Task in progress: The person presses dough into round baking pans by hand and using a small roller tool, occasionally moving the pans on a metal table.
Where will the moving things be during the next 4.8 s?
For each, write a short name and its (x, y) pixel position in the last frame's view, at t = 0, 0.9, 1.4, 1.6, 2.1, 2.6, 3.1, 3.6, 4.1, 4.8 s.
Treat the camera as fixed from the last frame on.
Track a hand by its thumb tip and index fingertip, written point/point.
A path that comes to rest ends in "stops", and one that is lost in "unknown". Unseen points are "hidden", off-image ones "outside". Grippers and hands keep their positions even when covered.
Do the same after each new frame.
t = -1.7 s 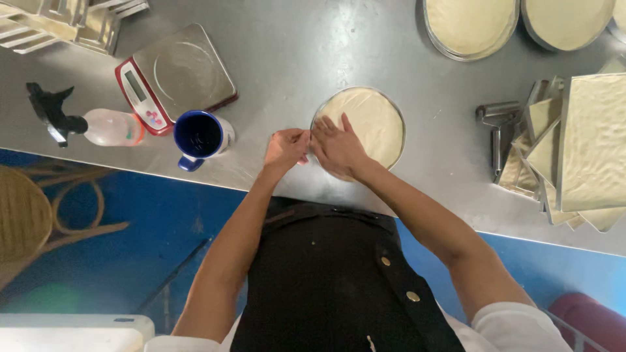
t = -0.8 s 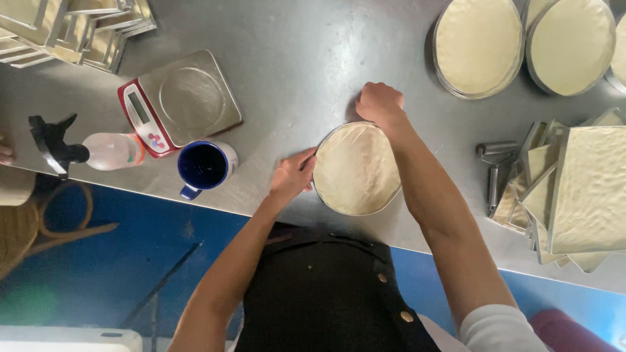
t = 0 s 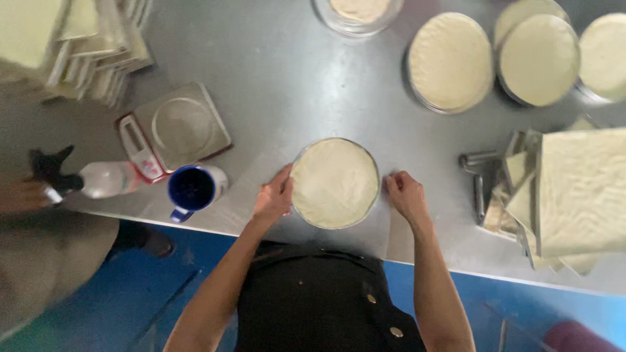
round metal pan with dough: (335, 183) (333, 187) (332, 184) (333, 184) (334, 186) (334, 185) (341, 193) (343, 192) (342, 189) (339, 174)
small steel dough roller: (479, 174) (355, 116) (360, 136) (375, 127) (393, 149) (388, 105) (396, 132) stops
left hand: (291, 180)/(290, 165) (292, 181)/(289, 166) (291, 180)/(291, 166) (292, 181)/(292, 168) (294, 180)/(293, 168) (292, 180)/(291, 166) (298, 181)/(300, 170) (300, 181)/(303, 170) (300, 177)/(304, 168) (297, 167)/(299, 159)
right hand: (387, 176)/(393, 175) (360, 137)/(364, 115) (372, 148)/(371, 141) (385, 140)/(388, 135) (403, 161)/(406, 158) (396, 122)/(401, 106) (304, 204)/(304, 179) (307, 184)/(314, 161) (303, 198)/(306, 177) (304, 187)/(304, 163)

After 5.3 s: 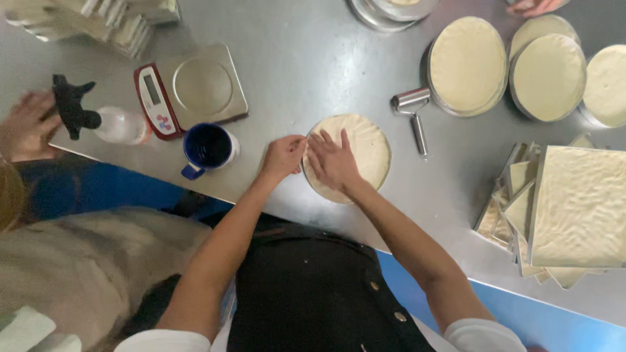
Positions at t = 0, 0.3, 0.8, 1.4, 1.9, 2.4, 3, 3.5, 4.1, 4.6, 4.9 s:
round metal pan with dough: (346, 158) (346, 160) (341, 163) (341, 164) (341, 163) (344, 156) (339, 152) (340, 155) (340, 157) (324, 150) (322, 146)
left hand: (305, 142)/(307, 141) (305, 145)/(308, 137) (303, 143)/(305, 138) (303, 138)/(301, 150) (303, 142)/(304, 150) (304, 139)/(302, 149) (300, 132)/(297, 131) (301, 137)/(303, 132) (302, 135)/(305, 129) (292, 135)/(292, 112) (361, 172)/(359, 143)
right hand: (312, 157)/(313, 139) (310, 154)/(314, 133) (309, 157)/(312, 137) (309, 161)/(308, 147) (308, 162)/(308, 145) (307, 158)/(308, 139) (303, 163)/(303, 140) (307, 145)/(313, 124) (306, 146)/(312, 127) (375, 156)/(384, 142) (370, 160)/(377, 146)

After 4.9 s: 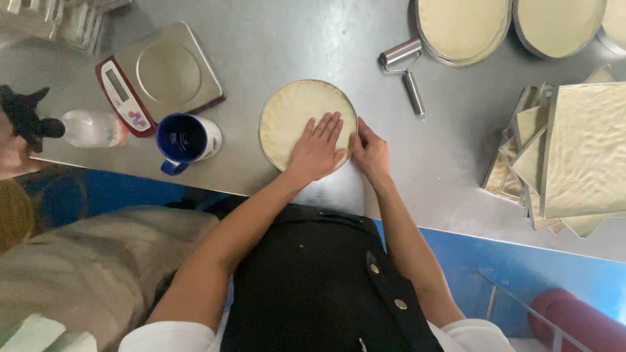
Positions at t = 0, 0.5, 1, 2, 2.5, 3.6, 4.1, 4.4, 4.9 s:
round metal pan with dough: (308, 127) (311, 132) (311, 129) (491, 25) (482, 12) stops
round metal pan with dough: hidden hidden hidden outside outside (319, 107) (331, 128) stops
left hand: (344, 151)/(339, 120) (336, 141)/(321, 109) (329, 132)/(313, 102) (293, 116)/(279, 94) (302, 131)/(286, 116) (280, 124)/(273, 109) (289, 141)/(287, 125) stops
right hand: (354, 136)/(360, 119) (358, 138)/(363, 123) (361, 135)/(365, 125) outside outside (331, 161)/(323, 140) (296, 157)/(290, 128) (298, 131)/(297, 106) (302, 170)/(294, 147)

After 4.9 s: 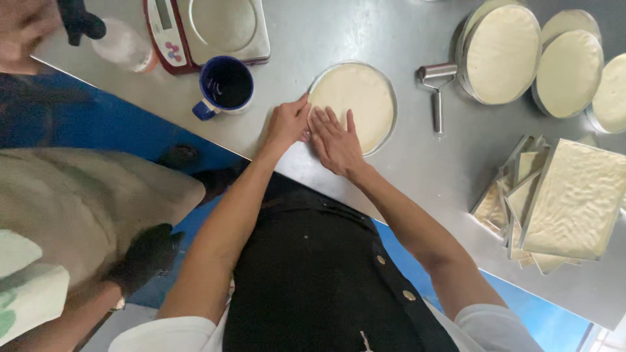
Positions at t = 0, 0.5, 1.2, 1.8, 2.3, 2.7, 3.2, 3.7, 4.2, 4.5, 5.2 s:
round metal pan with dough: (352, 110) (354, 111) (355, 120) (354, 115) (347, 122) (354, 108) (351, 111) (352, 114) (351, 108) (346, 108) (345, 130)
left hand: (307, 104)/(308, 96) (308, 107)/(313, 95) (313, 103)/(316, 95) (308, 106)/(305, 115) (306, 103)/(308, 95) (305, 98)/(307, 95) (305, 95)/(307, 87) (308, 95)/(309, 95) (305, 98)/(308, 89) (305, 100)/(307, 91) (307, 104)/(309, 101)
right hand: (313, 141)/(311, 117) (317, 107)/(322, 84) (314, 121)/(321, 97) (315, 109)/(318, 97) (310, 111)/(318, 88) (313, 101)/(319, 81) (304, 114)/(311, 91) (311, 118)/(313, 96) (307, 113)/(318, 83) (320, 90)/(326, 66) (309, 127)/(311, 107)

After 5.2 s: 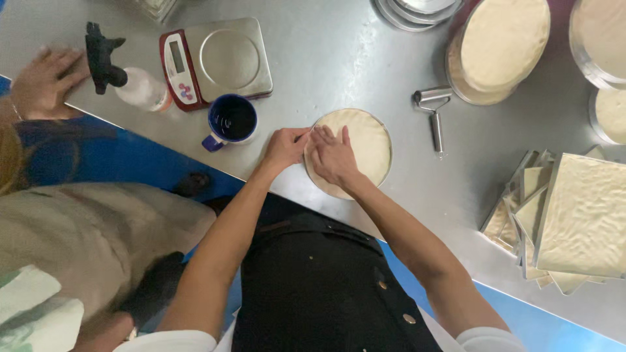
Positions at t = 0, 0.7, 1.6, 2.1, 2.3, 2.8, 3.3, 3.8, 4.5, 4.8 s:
round metal pan with dough: (347, 153) (356, 161) (555, 87) stops
round metal pan with dough: outside outside outside outside outside (408, 25) (360, 104) (359, 112) (368, 108) (371, 113)
small steel dough roller: (433, 110) (433, 110) (433, 110) (433, 110) (433, 110) (433, 110) (442, 102) (387, 146) (378, 93) (372, 155)
left hand: (309, 132)/(311, 128) (312, 153)/(312, 138) (322, 145)/(322, 139) (320, 148)/(322, 140) (320, 147)/(321, 139) (319, 138)/(319, 125) (314, 111)/(311, 93) (312, 109)/(312, 92) (330, 125)/(306, 96) (323, 115)/(327, 95)
right hand: (313, 152)/(314, 133) (386, 148)/(394, 137) (470, 141)/(460, 137) (453, 11)/(462, 12) (448, 16)/(453, 20) (422, 80)/(435, 63) (432, 117)/(448, 104) (397, 158)/(395, 146) (387, 108)/(389, 95) (378, 177)/(381, 161)

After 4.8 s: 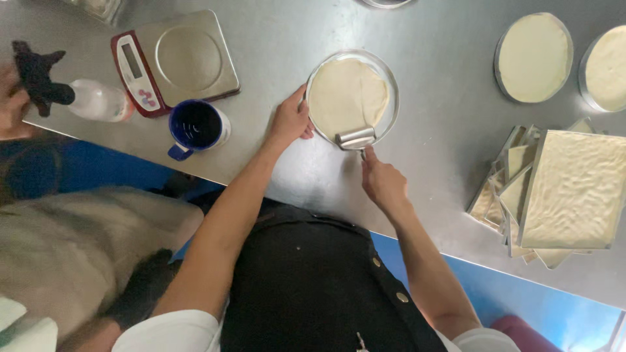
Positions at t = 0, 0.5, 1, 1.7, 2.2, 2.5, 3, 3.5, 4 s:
round metal pan with dough: (352, 100) (343, 108) (345, 111) (334, 137) (343, 118) (360, 113) (360, 111) (335, 123) (334, 114)
small steel dough roller: (358, 143) (373, 128) (365, 119) (393, 133) (364, 163) (360, 89) (367, 107) (363, 120) (345, 100)
left hand: (305, 104)/(308, 83) (302, 105)/(303, 81) (299, 105)/(303, 83) (299, 105)/(310, 92) (298, 103)/(306, 87) (315, 127)/(308, 98) (317, 126)/(309, 97) (294, 102)/(300, 88) (289, 99)/(293, 85)
right hand: (365, 164)/(367, 148) (391, 149)/(385, 134) (381, 140)/(375, 123) (413, 136)/(402, 130) (378, 185)/(378, 169) (365, 123)/(368, 107) (370, 134)/(373, 121) (384, 132)/(374, 119) (360, 124)/(358, 111)

